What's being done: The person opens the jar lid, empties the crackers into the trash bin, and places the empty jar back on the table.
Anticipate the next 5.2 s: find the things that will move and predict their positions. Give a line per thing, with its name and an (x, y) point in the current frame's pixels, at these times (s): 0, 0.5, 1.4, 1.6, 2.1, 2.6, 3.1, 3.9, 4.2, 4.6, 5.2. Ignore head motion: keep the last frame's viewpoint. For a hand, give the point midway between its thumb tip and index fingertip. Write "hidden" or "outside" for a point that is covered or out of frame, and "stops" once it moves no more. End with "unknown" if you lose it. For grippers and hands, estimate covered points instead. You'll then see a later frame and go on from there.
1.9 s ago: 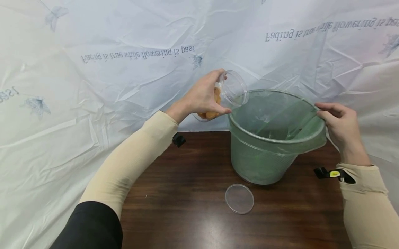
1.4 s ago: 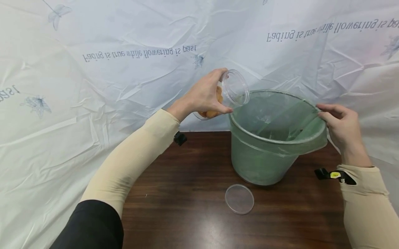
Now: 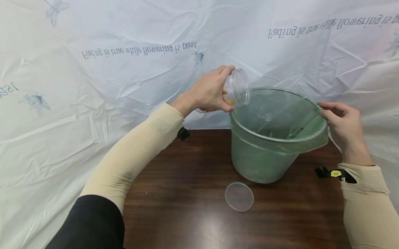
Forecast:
clear plastic jar: (223, 91) (222, 90) (221, 89) (222, 89) (223, 88) (225, 88) (226, 87) (227, 86) (228, 86) (229, 85) (231, 85)
round golden crackers: (221, 100) (223, 99) (225, 100) (226, 101) (217, 94) (218, 93) (218, 93) (220, 92) (222, 92) (229, 95) (231, 94)
left hand: (237, 87) (237, 87) (238, 88) (239, 89) (239, 90) (242, 90) (243, 91) (243, 90) (242, 87) (245, 90) (247, 90)

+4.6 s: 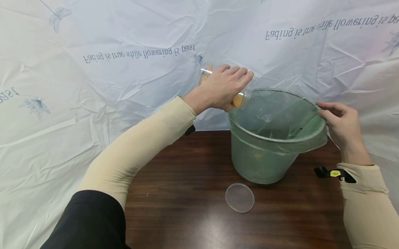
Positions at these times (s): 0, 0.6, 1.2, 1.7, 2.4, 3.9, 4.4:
clear plastic jar: (227, 86) (229, 87) (231, 87) (231, 86) (232, 86) (236, 84) (239, 83)
round golden crackers: (228, 96) (229, 96) (230, 96) (229, 95) (229, 95) (236, 99) (256, 168)
left hand: (243, 91) (245, 91) (245, 92) (246, 93) (247, 93) (253, 89) (257, 89)

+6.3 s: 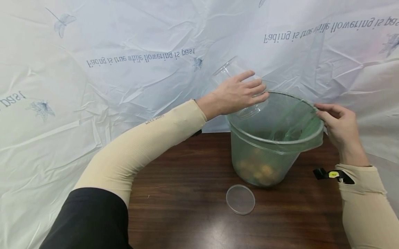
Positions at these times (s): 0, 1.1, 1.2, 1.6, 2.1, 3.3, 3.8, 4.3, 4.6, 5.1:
clear plastic jar: (241, 88) (240, 91) (240, 91) (242, 91) (242, 91) (238, 87) (237, 86) (235, 83) (233, 83) (229, 82)
left hand: (261, 94) (261, 100) (260, 100) (263, 102) (263, 106) (259, 96) (256, 93) (252, 92) (250, 91) (248, 89)

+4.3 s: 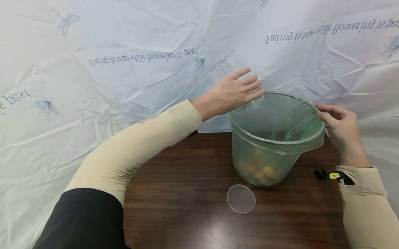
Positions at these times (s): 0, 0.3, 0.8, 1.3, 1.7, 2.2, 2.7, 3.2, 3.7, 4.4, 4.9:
clear plastic jar: (237, 84) (235, 83) (231, 82) (231, 81) (229, 81) (227, 81) (224, 81) (222, 82) (219, 82) (217, 83) (215, 82)
left hand: (253, 92) (252, 91) (250, 89) (248, 87) (245, 86) (243, 86) (239, 86) (236, 88) (234, 90) (233, 90) (230, 88)

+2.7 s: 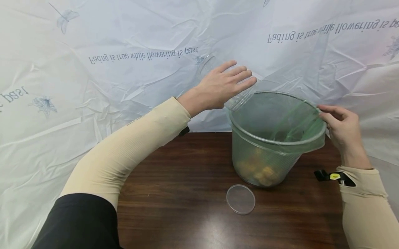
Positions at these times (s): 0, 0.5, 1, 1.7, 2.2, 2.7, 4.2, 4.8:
clear plastic jar: (226, 81) (223, 81) (220, 82) (218, 82) (216, 81) (214, 81) (207, 80) (204, 80)
left hand: (240, 86) (238, 88) (236, 89) (234, 89) (231, 88) (230, 88) (222, 85) (219, 84)

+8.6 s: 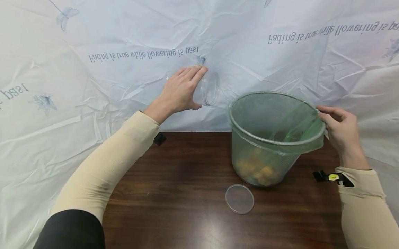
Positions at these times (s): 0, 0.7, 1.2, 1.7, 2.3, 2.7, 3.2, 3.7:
clear plastic jar: (193, 87) (192, 88) (192, 90) (191, 91) (190, 92) (189, 94) (189, 96) (188, 99)
left hand: (205, 88) (204, 88) (203, 89) (202, 90) (201, 91) (199, 91) (198, 93) (196, 95)

